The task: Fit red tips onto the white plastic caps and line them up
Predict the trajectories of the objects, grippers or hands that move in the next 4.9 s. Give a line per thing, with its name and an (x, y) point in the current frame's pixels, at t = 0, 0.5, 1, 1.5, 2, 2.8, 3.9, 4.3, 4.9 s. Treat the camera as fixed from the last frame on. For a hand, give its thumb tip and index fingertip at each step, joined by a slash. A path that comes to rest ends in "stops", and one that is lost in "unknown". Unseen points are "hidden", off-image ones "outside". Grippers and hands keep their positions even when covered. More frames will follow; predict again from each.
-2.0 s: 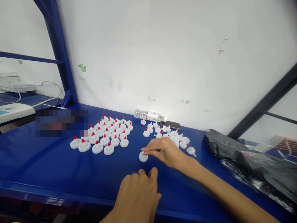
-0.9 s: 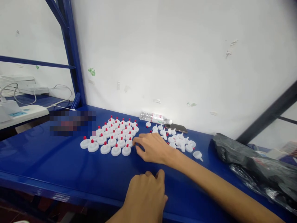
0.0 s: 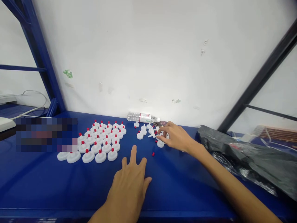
white plastic cap: (161, 143) (156, 145) (146, 155) (142, 156) (142, 157) (140, 157) (147, 162) (143, 166) (71, 178)
small red tip: (153, 154) (153, 154) (151, 151) (149, 148) (146, 145) (139, 151) (146, 153) (140, 160) hidden
left hand: (143, 175)/(145, 165) (149, 164)/(146, 148) (150, 155)/(149, 154) (141, 157)/(142, 156) (140, 160)/(138, 159) (140, 160)/(136, 160) (142, 157)/(143, 160) (136, 162)/(137, 165) (58, 176)/(63, 176)
right hand: (158, 137)/(158, 136) (156, 141)/(157, 143) (149, 149)/(149, 152) (150, 154)/(158, 153) (147, 145)/(146, 149) (141, 151)/(135, 153) (144, 156)/(145, 158) (152, 140)/(152, 141) (150, 140)/(150, 142)

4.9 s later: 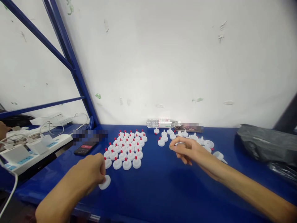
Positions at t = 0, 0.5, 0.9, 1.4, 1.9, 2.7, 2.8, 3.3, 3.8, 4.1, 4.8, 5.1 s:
white plastic cap: (105, 181) (94, 172) stops
white plastic cap: hidden (175, 141) (175, 142) (173, 147) (170, 165) (172, 172) (172, 173) (169, 173) (168, 172) (168, 173) (168, 175) (147, 188)
left hand: (98, 179)/(101, 179) (90, 166)/(90, 169) unknown
right hand: (170, 147)/(171, 149) (181, 138)/(178, 138) (177, 146)/(172, 139) (174, 145)/(169, 138) (180, 141)/(190, 152) (174, 154)/(183, 164) (172, 158)/(181, 168) (169, 168)/(176, 172) (170, 169)/(175, 172) (170, 170)/(173, 171) (176, 167)/(179, 171) (173, 166)/(181, 173)

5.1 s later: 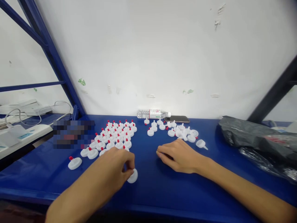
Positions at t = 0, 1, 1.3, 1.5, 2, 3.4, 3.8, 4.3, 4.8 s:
white plastic cap: (133, 176) (86, 163) stops
white plastic cap: hidden (171, 133) (172, 133) (170, 135) (157, 156) (155, 155) stops
small red tip: hidden hidden hidden hidden hidden (160, 139) (154, 148) (154, 149) (154, 151)
left hand: (128, 169)/(130, 175) (88, 150)/(84, 150) unknown
right hand: (160, 154)/(167, 160) (169, 132)/(167, 132) (172, 132)/(169, 131) (171, 131)/(167, 131) (162, 141)/(160, 141) (161, 140)/(163, 140) (156, 150)/(156, 149) (156, 153)/(156, 153) (156, 159)/(155, 155)

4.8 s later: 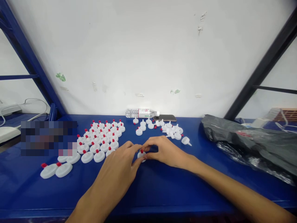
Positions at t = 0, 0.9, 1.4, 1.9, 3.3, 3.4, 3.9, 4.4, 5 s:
white plastic cap: (142, 155) (107, 179) (74, 169) hidden (73, 168) stops
small red tip: (142, 151) hidden hidden hidden (70, 163) stops
white plastic cap: hidden hidden hidden hidden (148, 143) (148, 143) (145, 152) (145, 155) (143, 156)
left hand: (140, 156)/(142, 152) (104, 170)/(104, 178) (69, 158)/(70, 165) unknown
right hand: (143, 159)/(142, 155) (153, 153)/(145, 152) (155, 143)/(147, 140) (153, 131)/(148, 122) (154, 135)/(154, 136) (153, 136)/(152, 137) (147, 146)/(145, 148) (146, 150)/(142, 151) (142, 152)/(140, 153)

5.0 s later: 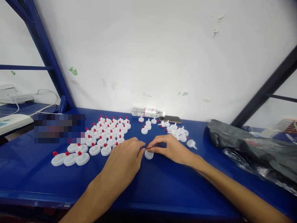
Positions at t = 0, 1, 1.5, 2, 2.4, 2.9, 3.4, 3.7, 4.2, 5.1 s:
white plastic cap: (149, 154) (130, 176) (98, 160) stops
small red tip: (148, 149) (113, 150) (94, 150) (94, 151) (95, 152) stops
white plastic cap: (144, 130) (144, 130) (144, 130) (145, 129) (145, 147) (146, 157) stops
small red tip: hidden hidden hidden hidden (143, 129) (144, 129) (144, 130) (146, 140) (142, 150) (144, 151)
left hand: (143, 149)/(145, 152) (124, 168)/(126, 174) (97, 151)/(95, 160) (121, 145)/(117, 148) (139, 153)/(138, 155) (143, 157)/(146, 157) (140, 160)/(147, 155) (138, 159)/(138, 159) (140, 157)/(137, 158) (140, 156)/(142, 155)
right hand: (149, 150)/(146, 151) (157, 168)/(145, 152) (154, 143)/(150, 145) (147, 140)/(141, 130) (155, 143)/(148, 147) (144, 134)/(142, 127) (145, 133)/(146, 133) (146, 141)/(147, 142) (144, 153)/(140, 155) (142, 160)/(141, 157)

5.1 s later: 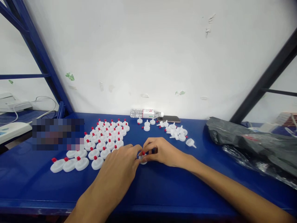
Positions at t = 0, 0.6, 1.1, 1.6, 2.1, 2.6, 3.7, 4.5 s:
white plastic cap: (143, 159) (149, 165) (113, 168) (112, 161) hidden hidden (111, 161) (111, 161)
small red tip: (143, 153) (148, 159) (110, 161) (110, 156) hidden hidden (109, 156) (109, 156)
white plastic cap: hidden hidden hidden hidden (169, 128) (158, 134) (149, 154) (146, 152)
small red tip: hidden hidden hidden hidden hidden hidden (165, 132) (149, 140)
left hand: (139, 157)/(141, 157) (144, 160)/(147, 164) (110, 162)/(109, 167) (111, 154)/(110, 152) (127, 151)/(123, 150) (139, 154)/(138, 145) (148, 154)/(151, 148) (145, 154)/(142, 153)
right hand: (141, 161)/(140, 159) (155, 168)/(143, 160) (148, 159)/(142, 157) (151, 144)/(147, 145) (168, 125)/(168, 126) (160, 129)/(154, 125) (162, 132)/(160, 132) (149, 141)/(148, 142)

